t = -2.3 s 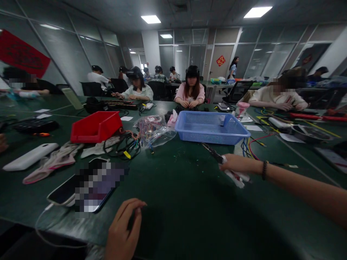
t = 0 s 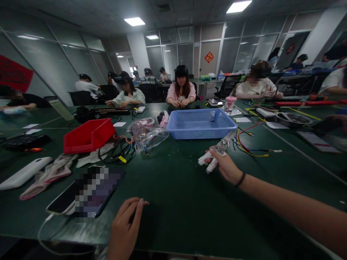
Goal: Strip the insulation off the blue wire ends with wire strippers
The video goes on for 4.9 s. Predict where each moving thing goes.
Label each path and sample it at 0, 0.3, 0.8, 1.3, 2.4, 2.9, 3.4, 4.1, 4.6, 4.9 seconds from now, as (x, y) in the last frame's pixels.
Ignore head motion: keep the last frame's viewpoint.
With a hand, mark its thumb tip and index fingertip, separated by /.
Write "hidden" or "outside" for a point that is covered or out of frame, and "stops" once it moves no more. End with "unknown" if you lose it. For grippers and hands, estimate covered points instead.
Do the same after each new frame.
wire strippers with white-wrapped handles: (219, 150) (205, 163) (208, 157) (262, 147) (265, 150) (264, 150) (266, 150) (268, 152) (250, 155) (250, 154)
blue wire: (234, 142) (234, 142) (234, 142) (234, 142) (239, 131) (243, 132) (251, 134) (231, 128) (173, 173) (180, 167)
left hand: (143, 204)/(147, 206) (143, 203)/(146, 203) (144, 204)/(146, 202) (174, 194)/(174, 201) (241, 140)/(236, 138) (250, 139)/(246, 138) (256, 132)/(253, 135) (226, 141)/(222, 140) (185, 166)/(185, 167) (185, 172)/(188, 174)
right hand: (209, 150)/(209, 150) (199, 167)/(197, 165) (202, 159)/(201, 158) (248, 149)/(250, 146) (256, 145)/(256, 145) (255, 146)/(255, 146) (256, 146)/(257, 146) (255, 147)/(256, 147) (238, 158)/(239, 155) (237, 158)/(236, 157)

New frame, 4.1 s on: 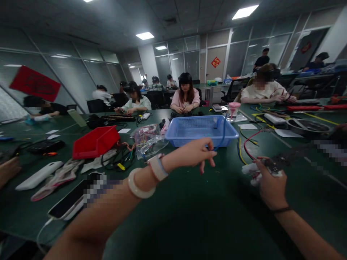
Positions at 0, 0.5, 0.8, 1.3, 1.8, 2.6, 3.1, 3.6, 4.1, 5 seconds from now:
wire strippers with white-wrapped handles: (271, 166) (250, 168) (250, 168) (238, 177) (233, 178) (230, 166) (228, 167) (230, 168) (232, 168) (235, 164)
blue wire: (222, 141) (162, 186) (171, 180) (189, 178) (186, 171) (179, 191) (182, 195) (182, 195) (183, 194) (182, 192)
left hand: (218, 154)/(215, 153) (175, 179)/(178, 179) (176, 185)/(181, 187) (192, 182)/(196, 184) (187, 170)/(194, 178) (188, 176)/(188, 186) (192, 181)/(193, 192) stops
right hand: (255, 160)/(257, 159) (236, 171)/(239, 168) (235, 171)/(236, 169) (233, 178)/(230, 172) (237, 181)/(229, 172) (235, 169)/(232, 153) (238, 167)/(230, 154) (239, 164)/(234, 157) (240, 164)/(237, 160) (240, 167)/(238, 157)

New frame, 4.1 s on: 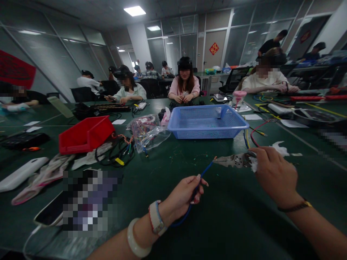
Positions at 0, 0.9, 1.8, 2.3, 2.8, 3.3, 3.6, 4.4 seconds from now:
wire strippers with white-wrapped handles: (246, 160) (248, 156) (237, 166) (242, 174) (240, 180) (239, 173) (239, 164) (230, 168)
blue wire: (195, 191) (194, 189) (196, 189) (202, 176) (198, 174) (182, 177) (178, 174) (186, 183)
left hand: (201, 174)/(206, 184) (201, 174)/(204, 186) (204, 175)/(207, 188) (204, 176)/(209, 182) (199, 174)/(205, 181) (196, 172)/(199, 177) (194, 170)/(195, 177) (201, 185)/(199, 189)
right hand: (256, 156)/(252, 152) (253, 159)/(251, 148) (240, 168)/(235, 162) (234, 174)/(236, 181) (230, 188)/(234, 194) (238, 175)/(231, 172) (247, 168)/(236, 158) (242, 168)/(230, 153)

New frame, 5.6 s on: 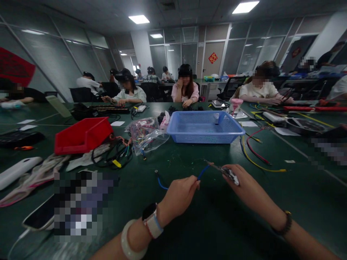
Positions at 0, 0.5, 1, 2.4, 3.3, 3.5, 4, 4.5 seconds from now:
wire strippers with white-wrapped handles: (228, 174) (229, 176) (230, 179) (221, 195) (233, 171) (232, 171) (226, 174) (225, 173)
left hand: (198, 183)/(198, 190) (198, 184)/(198, 190) (198, 184)/(198, 191) (194, 179)/(194, 181) (196, 184)/(197, 185) (199, 189)/(199, 190) (198, 190)/(201, 190) (198, 187)/(203, 186)
right hand: (226, 175)/(221, 171) (226, 178)/(221, 175) (226, 180)/(222, 180) (217, 202)/(218, 215) (236, 173)/(228, 159) (236, 173)/(228, 156) (234, 175)/(224, 157) (235, 174)/(224, 154)

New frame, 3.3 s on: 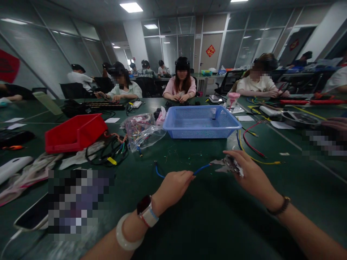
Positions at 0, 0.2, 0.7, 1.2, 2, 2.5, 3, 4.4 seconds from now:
wire strippers with white-wrapped handles: (229, 165) (228, 165) (222, 169) (221, 168) (221, 167) (218, 170) (218, 170) (216, 171)
left hand: (193, 179)/(193, 180) (195, 184)/(196, 184) (195, 184)/(197, 184) (194, 182)/(199, 181) (194, 182)/(199, 180) (195, 182)/(200, 181) stops
right hand: (231, 167)/(224, 153) (232, 167)/(224, 150) (230, 169)/(220, 151) (231, 168)/(220, 149) (231, 169)/(219, 149) (229, 172)/(216, 153) (230, 172)/(216, 153) (224, 177)/(213, 158)

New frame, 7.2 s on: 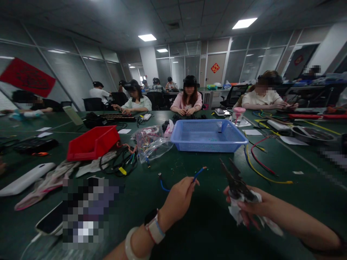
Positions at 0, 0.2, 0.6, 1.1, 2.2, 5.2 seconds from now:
wire strippers with white-wrapped handles: (241, 194) (236, 202) (234, 191) (233, 192) (213, 221) (225, 204)
blue wire: (182, 186) (180, 186) (180, 184) (177, 188) (179, 188) (188, 198)
right hand: (235, 199)/(225, 192) (232, 209)/(226, 208) (229, 202)/(228, 201) (227, 207)/(235, 211) (209, 224)/(201, 229) (221, 209)/(218, 219)

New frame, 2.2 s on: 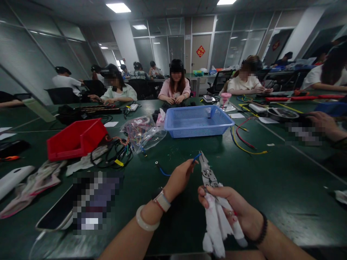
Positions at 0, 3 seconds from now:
wire strippers with white-wrapped handles: (211, 188) (219, 176)
blue wire: (178, 170) (187, 176)
right hand: (208, 191)/(203, 196) (216, 180)/(213, 188)

